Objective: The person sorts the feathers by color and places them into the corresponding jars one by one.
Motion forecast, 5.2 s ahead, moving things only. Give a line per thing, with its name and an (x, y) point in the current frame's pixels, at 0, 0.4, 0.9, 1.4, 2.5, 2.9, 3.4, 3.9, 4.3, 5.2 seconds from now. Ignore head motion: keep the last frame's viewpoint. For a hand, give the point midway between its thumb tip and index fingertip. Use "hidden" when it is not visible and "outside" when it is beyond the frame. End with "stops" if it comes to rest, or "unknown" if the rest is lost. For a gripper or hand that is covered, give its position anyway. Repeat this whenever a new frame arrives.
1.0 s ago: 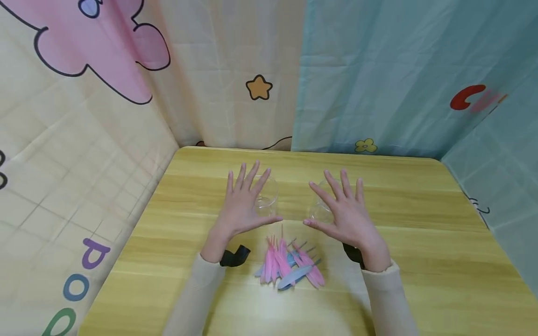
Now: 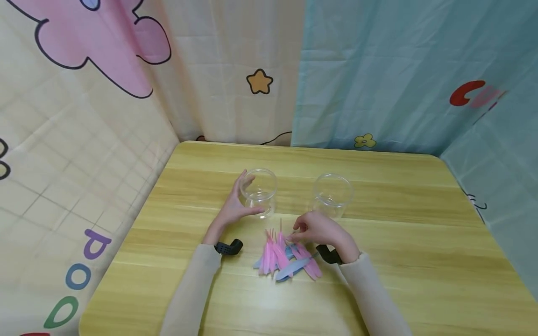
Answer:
pink feather: (312, 262) (312, 262) (312, 260) (304, 247) (283, 187) (270, 181) (259, 198) stops
pink feather: hidden hidden hidden hidden (296, 254) (296, 254) (296, 254) (296, 254) (296, 254) (291, 222)
right hand: (290, 238) (293, 240) (291, 240) (295, 230) (292, 170) (280, 165) (277, 182) (281, 229) (282, 236) (289, 200)

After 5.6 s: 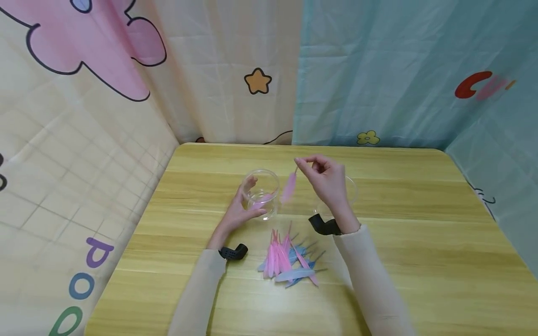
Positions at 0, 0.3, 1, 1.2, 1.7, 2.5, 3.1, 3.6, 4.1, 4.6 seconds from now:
pink feather: (290, 186) (274, 176) (265, 199) (265, 199) (265, 199) (265, 199) (265, 199) hidden hidden hidden
pink feather: (305, 266) (305, 266) (305, 266) (305, 266) (305, 266) (304, 258) (280, 209) (270, 182) (268, 198) (268, 198)
right hand: (296, 164) (280, 157) (277, 172) (276, 190) (288, 234) (289, 239) (283, 187) (283, 164) (277, 170) (282, 203)

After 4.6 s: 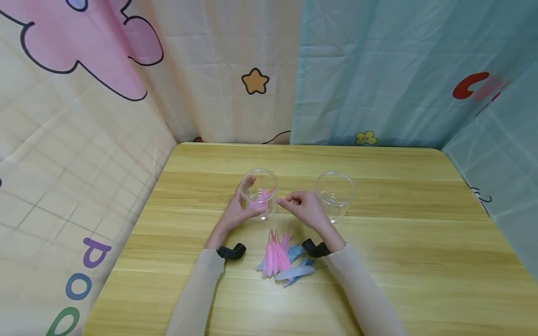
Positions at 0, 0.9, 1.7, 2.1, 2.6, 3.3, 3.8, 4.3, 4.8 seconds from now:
pink feather: (285, 245) (285, 249) (285, 251) (288, 250) (287, 241) (278, 178) (269, 189) (263, 194) (263, 194)
right hand: (279, 204) (284, 238) (282, 233) (279, 236) (279, 219) (290, 157) (274, 166) (281, 182) (272, 223)

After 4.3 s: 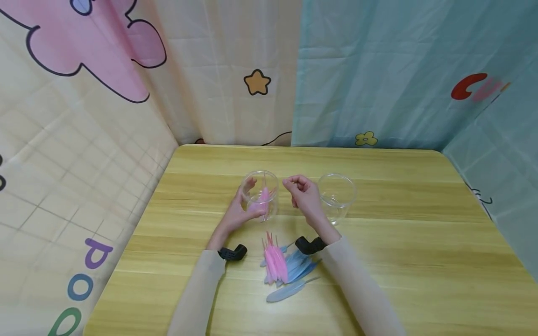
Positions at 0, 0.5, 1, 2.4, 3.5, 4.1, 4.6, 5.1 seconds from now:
pink feather: hidden (273, 259) (273, 261) (279, 225) (267, 181) (268, 183) (267, 196) (267, 196)
right hand: (282, 183) (274, 224) (269, 245) (274, 202) (274, 167) (272, 170) (271, 174) (276, 199)

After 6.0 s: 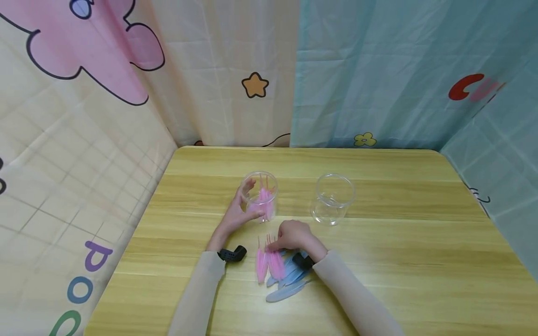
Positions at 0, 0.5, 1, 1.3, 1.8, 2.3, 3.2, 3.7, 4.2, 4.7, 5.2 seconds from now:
pink feather: (279, 263) (278, 264) (282, 260) (282, 254) (287, 243) (291, 257) (280, 259) stops
right hand: (274, 249) (272, 251) (273, 249) (275, 242) (278, 230) (280, 244) (285, 183) (264, 175) (271, 184) (279, 225) (280, 242)

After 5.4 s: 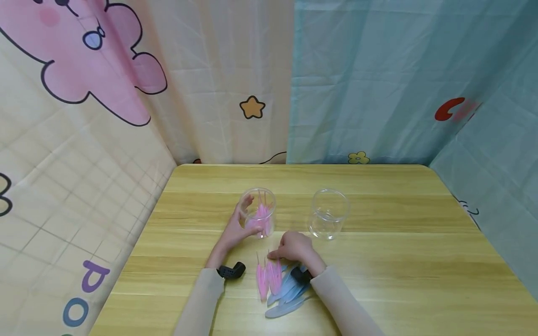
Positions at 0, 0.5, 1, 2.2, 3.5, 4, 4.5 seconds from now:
pink feather: (278, 273) (279, 275) (277, 274) (277, 247) (263, 218) hidden hidden
right hand: (275, 258) (271, 260) (269, 256) (273, 226) (271, 200) (270, 244) (266, 264)

